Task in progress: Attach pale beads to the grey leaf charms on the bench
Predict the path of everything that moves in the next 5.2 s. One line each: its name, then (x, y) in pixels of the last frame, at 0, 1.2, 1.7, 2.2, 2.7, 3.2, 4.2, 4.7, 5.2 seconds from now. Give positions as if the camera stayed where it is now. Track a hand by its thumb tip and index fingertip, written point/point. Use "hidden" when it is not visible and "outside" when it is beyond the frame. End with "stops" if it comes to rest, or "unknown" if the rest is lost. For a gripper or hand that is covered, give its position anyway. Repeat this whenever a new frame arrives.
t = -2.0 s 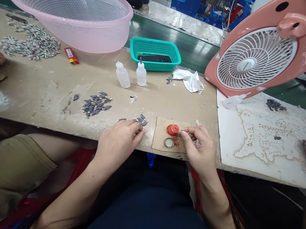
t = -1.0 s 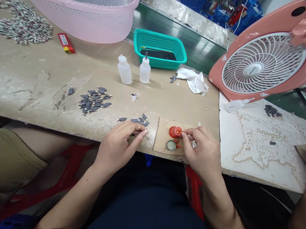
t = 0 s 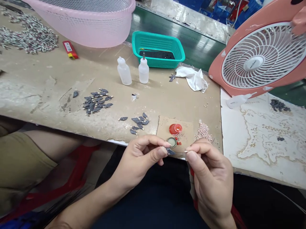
grey leaf charm: (170, 152) (175, 155) (174, 157) (128, 114) (114, 112) stops
small pale bead: (185, 151) (178, 154) hidden hidden hidden hidden hidden hidden hidden
small pale bead: hidden hidden hidden hidden hidden (202, 163) (185, 133) (181, 129) (180, 130)
left hand: (168, 149)/(168, 147) (177, 156)/(181, 153) (175, 157)/(183, 158) (130, 119)/(129, 113) (128, 113)/(122, 99) (199, 164)/(197, 166) (133, 135)/(134, 135) (135, 133)/(135, 133) (137, 136)/(140, 131)
right hand: (188, 152)/(186, 154) (182, 159)/(181, 158) (181, 158)/(178, 160) (214, 145)/(213, 138) (215, 148)/(212, 145) (204, 166)/(204, 165) (190, 134)/(187, 137) (186, 130)/(185, 133) (185, 130)/(184, 134)

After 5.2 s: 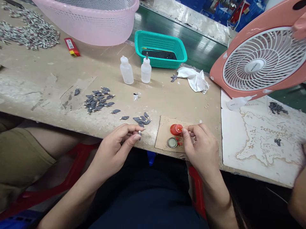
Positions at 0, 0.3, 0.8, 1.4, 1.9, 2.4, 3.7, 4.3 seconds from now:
grey leaf charm: (140, 133) (145, 138) (150, 141) (180, 157) (182, 161) (182, 165) (184, 166) (180, 160)
small pale bead: (181, 130) (182, 131) (182, 131) (189, 155) (184, 159) (183, 162) hidden (179, 157)
left hand: (139, 135)/(142, 131) (145, 138)/(144, 135) (148, 142)/(148, 139) (178, 159)/(180, 154) (181, 164)/(186, 160) (181, 165)/(187, 166) (181, 165)/(188, 169) (181, 161)/(181, 158)
right hand: (186, 130)/(185, 135) (187, 131)/(186, 134) (187, 130)/(186, 134) (194, 154)/(190, 160) (188, 161)/(185, 163) (187, 164)/(184, 167) (187, 166)/(186, 172) (182, 162)/(181, 156)

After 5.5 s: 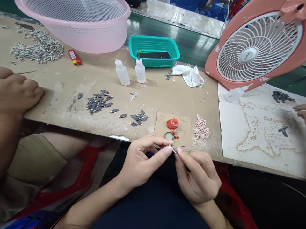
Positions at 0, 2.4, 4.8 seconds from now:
left hand: (171, 149)/(175, 146) (111, 104)/(56, 66) (132, 120)/(121, 103)

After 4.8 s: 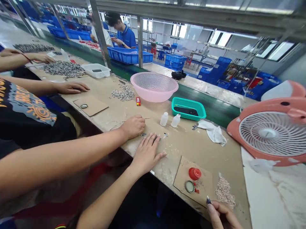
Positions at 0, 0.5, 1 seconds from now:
left hand: (164, 153)/(160, 137) (165, 156)/(162, 138) (176, 166)/(176, 151)

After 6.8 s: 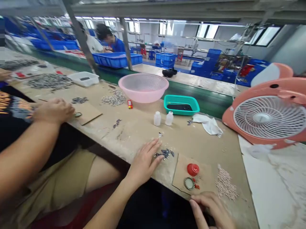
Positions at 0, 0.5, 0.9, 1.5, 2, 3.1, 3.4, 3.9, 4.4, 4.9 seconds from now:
grey leaf charm: hidden hidden hidden hidden hidden hidden (162, 155) (163, 158) (166, 161) (167, 163)
small pale bead: hidden hidden hidden hidden hidden (211, 188) (210, 180) (207, 169) (201, 166) (200, 166)
left hand: (161, 155)/(163, 142) (192, 181)/(196, 176) (207, 197)/(205, 207) (202, 192)/(203, 204) (204, 192)/(208, 201) (169, 161)/(169, 161) (160, 157)/(159, 157) (162, 161)/(161, 160) (164, 160)/(166, 160) (165, 163)/(166, 162)

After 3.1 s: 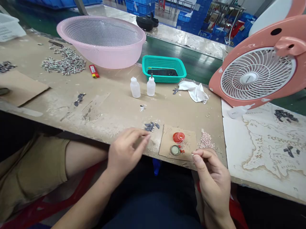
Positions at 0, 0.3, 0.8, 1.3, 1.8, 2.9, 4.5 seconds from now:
grey leaf charm: hidden (143, 132) (143, 135) (146, 138) (147, 140) (166, 153) (183, 176)
small pale bead: (193, 155) (192, 148) (189, 138) (183, 136) (183, 136) (188, 148) (184, 173)
left hand: (149, 138)/(150, 137) (140, 134)/(139, 134) (143, 138)/(141, 137) (144, 137)/(146, 137) (146, 140)/(146, 139) (164, 153)/(167, 150) (180, 176)/(188, 178)
right hand: (194, 157)/(192, 156) (194, 150)/(193, 148) (192, 141)/(190, 142) (187, 138)/(185, 139) (186, 137)/(185, 140) (190, 146)/(188, 150) (185, 175)/(183, 179)

